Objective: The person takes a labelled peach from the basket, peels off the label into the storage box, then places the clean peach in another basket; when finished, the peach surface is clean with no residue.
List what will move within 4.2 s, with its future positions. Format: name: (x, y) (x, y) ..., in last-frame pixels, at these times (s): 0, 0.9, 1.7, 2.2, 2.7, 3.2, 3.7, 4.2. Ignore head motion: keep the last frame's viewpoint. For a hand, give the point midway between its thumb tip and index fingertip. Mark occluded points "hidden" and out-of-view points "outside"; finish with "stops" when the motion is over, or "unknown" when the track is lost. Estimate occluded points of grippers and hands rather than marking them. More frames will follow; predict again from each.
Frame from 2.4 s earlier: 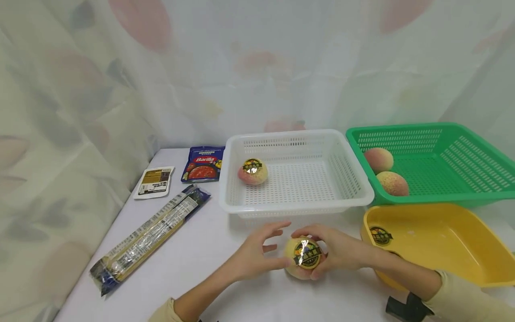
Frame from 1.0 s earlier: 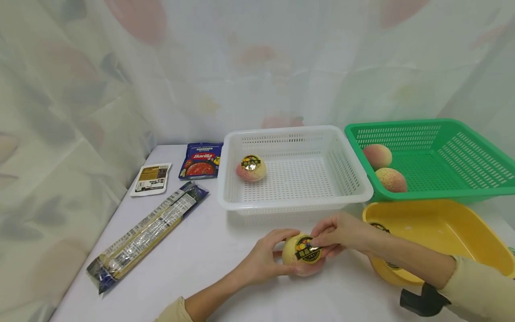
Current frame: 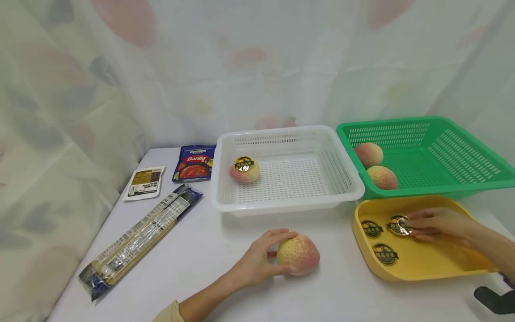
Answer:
yellow-pink peach: (298, 255) (298, 255) (299, 255) (299, 253) (298, 254) (299, 255) (309, 235) hidden
round black-and-gold label: (379, 219) (398, 226) stops
left hand: (291, 253) (291, 253) (291, 253) (281, 239) (211, 182) (218, 193) (218, 194) unknown

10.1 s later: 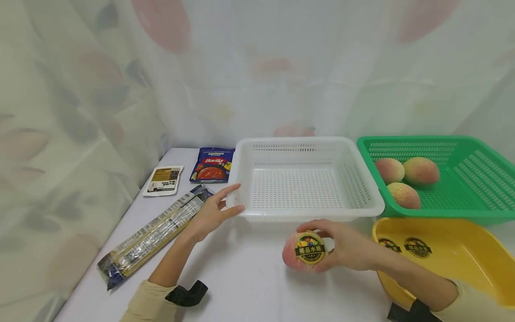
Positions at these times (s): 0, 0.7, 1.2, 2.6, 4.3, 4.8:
yellow-pink peach: (303, 253) (306, 262) stops
round black-and-gold label: (309, 249) (312, 258) (313, 258) (311, 258) (433, 262) (435, 275)
left hand: (236, 197) (225, 185) (291, 246) (300, 259) stops
right hand: (298, 250) (300, 261) (302, 260) (314, 251) (435, 258) (435, 272)

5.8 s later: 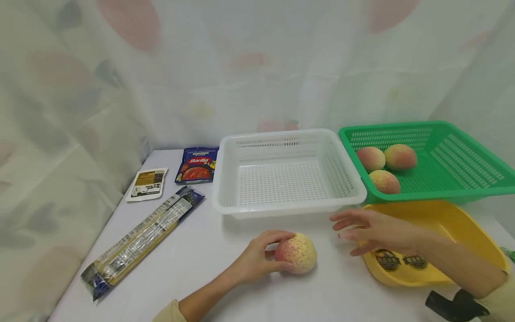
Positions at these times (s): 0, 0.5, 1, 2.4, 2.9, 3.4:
yellow-pink peach: (296, 254) (295, 254) (296, 254) (329, 218) (403, 157) (421, 174)
left hand: (288, 253) (288, 253) (249, 207) (221, 192) stops
right hand: (335, 228) (288, 248) (290, 248) (325, 211) (400, 149) (417, 166)

